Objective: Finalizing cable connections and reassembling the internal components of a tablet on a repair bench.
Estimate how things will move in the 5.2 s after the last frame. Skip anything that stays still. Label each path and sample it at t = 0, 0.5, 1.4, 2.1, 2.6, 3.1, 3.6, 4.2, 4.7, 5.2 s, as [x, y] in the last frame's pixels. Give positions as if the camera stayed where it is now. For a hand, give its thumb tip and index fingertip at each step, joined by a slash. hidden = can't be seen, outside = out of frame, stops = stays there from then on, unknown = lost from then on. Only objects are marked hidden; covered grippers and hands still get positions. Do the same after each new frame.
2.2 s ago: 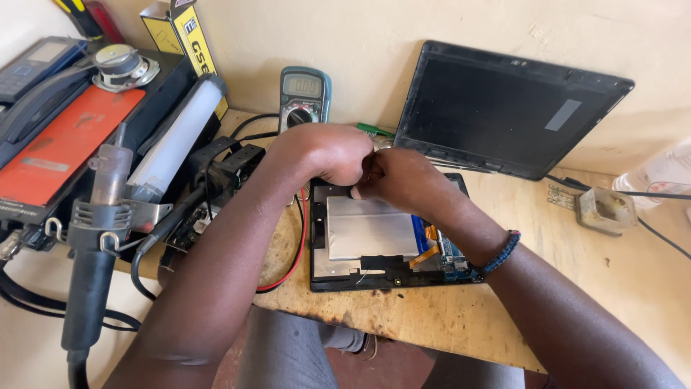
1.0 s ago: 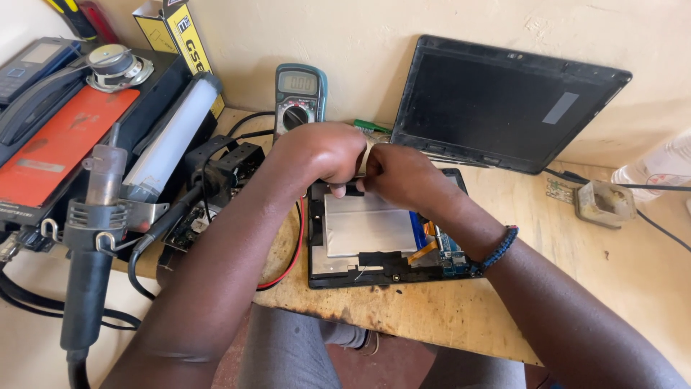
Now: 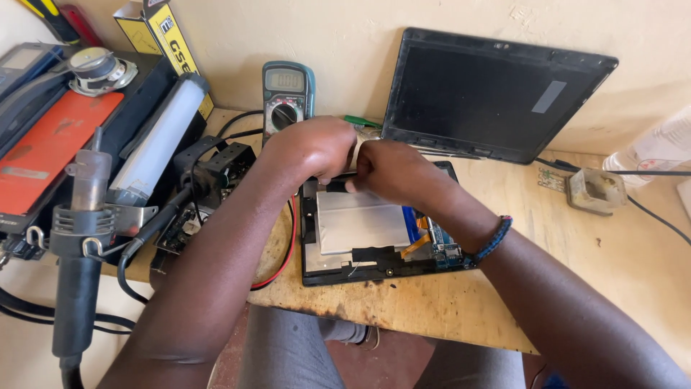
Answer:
green-handled screwdriver with black cap: hidden hidden hidden hidden [524, 196] [515, 188] [495, 193] [485, 195] [473, 203] [475, 211]
left hand: [325, 194]/[328, 166] [326, 191]/[326, 170] [319, 185]/[332, 177] [378, 242]/[368, 176] [386, 193]/[381, 174] [405, 143]/[410, 146] [408, 156]/[409, 162] [420, 167]/[411, 162] stops
right hand: [352, 189]/[362, 182] [361, 279]/[363, 188] [391, 266]/[364, 188] [384, 217]/[369, 186] [457, 165]/[443, 170] [474, 165]/[461, 170] [469, 165]/[455, 168] [442, 166]/[443, 163] [454, 169]/[450, 168] [456, 173]/[450, 172]

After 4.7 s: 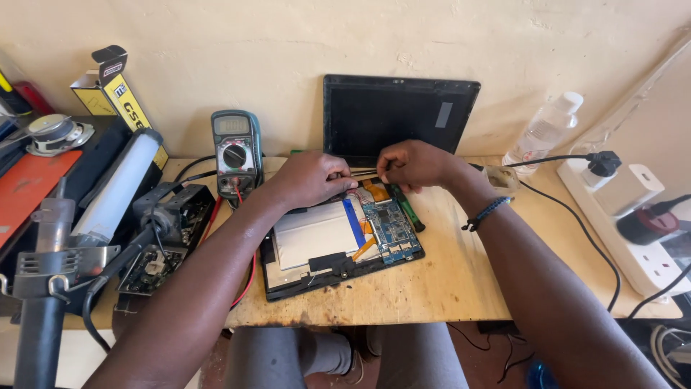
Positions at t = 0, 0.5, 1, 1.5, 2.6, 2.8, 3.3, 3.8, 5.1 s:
opened tablet with exposed battery and circuit board: [338, 236] [338, 236] [338, 236] [338, 236] [344, 248] [347, 255] [347, 265] stops
green-handled screwdriver with black cap: [406, 206] [407, 212] [407, 212] [407, 212] [429, 216] [440, 214] [457, 209] stops
left hand: [353, 184]/[349, 183] [353, 183]/[352, 183] [351, 186]/[350, 185] [347, 183]/[351, 185] [340, 189]/[336, 189] [338, 192]/[337, 189] [328, 206]/[325, 204] [324, 201]/[325, 209] [368, 203]/[370, 193]
right hand: [385, 181]/[382, 180] [387, 183]/[382, 184] [386, 184]/[380, 183] [392, 184]/[384, 184] [417, 183]/[409, 186] [421, 201]/[414, 192] [386, 197]/[387, 200] [376, 200]/[386, 201] [414, 198]/[405, 202]

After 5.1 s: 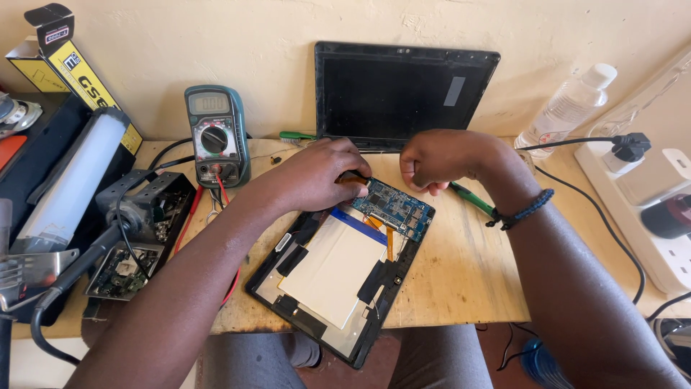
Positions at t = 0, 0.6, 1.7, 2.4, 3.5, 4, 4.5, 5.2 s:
opened tablet with exposed battery and circuit board: [343, 259] [334, 257] [328, 251] stops
metal tweezers: hidden hidden [394, 150] [388, 165] [388, 171] stops
left hand: [366, 189]/[368, 177] [348, 188]/[344, 175] [351, 172]/[354, 170] stops
right hand: [418, 183]/[408, 187] [410, 177]/[392, 179] [397, 153]/[383, 152] [397, 170]/[383, 171] [389, 172]/[385, 177] [382, 168]/[374, 171] stops

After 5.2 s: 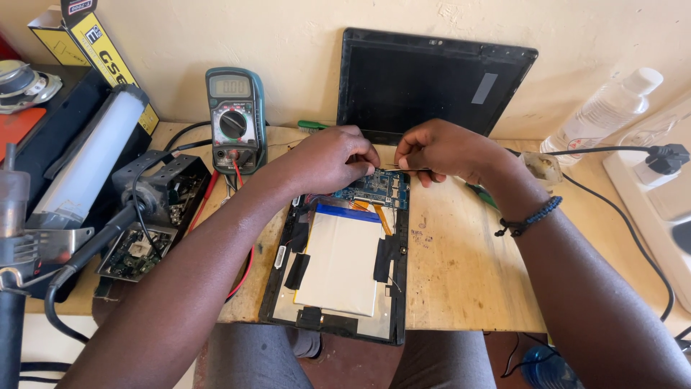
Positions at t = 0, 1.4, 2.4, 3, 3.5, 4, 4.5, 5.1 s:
metal tweezers: [411, 170] [409, 169] [411, 149] [403, 153] [399, 156] [395, 157] [400, 145] [395, 150]
right hand: [405, 164]/[399, 169] [401, 163]/[394, 167] [396, 168]/[392, 164] [393, 171]/[382, 165] [391, 175]/[381, 171] [384, 175]/[380, 170] [393, 160]/[389, 159] [381, 168]/[380, 165]

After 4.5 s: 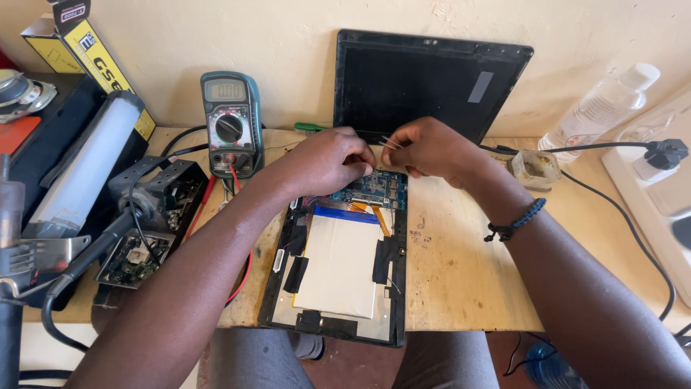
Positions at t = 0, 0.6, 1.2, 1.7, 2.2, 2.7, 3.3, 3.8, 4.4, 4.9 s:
right hand: [391, 161]/[386, 159] [378, 169]/[377, 166] [383, 171]/[378, 165] [382, 172]/[377, 164] [383, 174]/[378, 165] [386, 170]/[380, 166] [381, 171]/[379, 166] stops

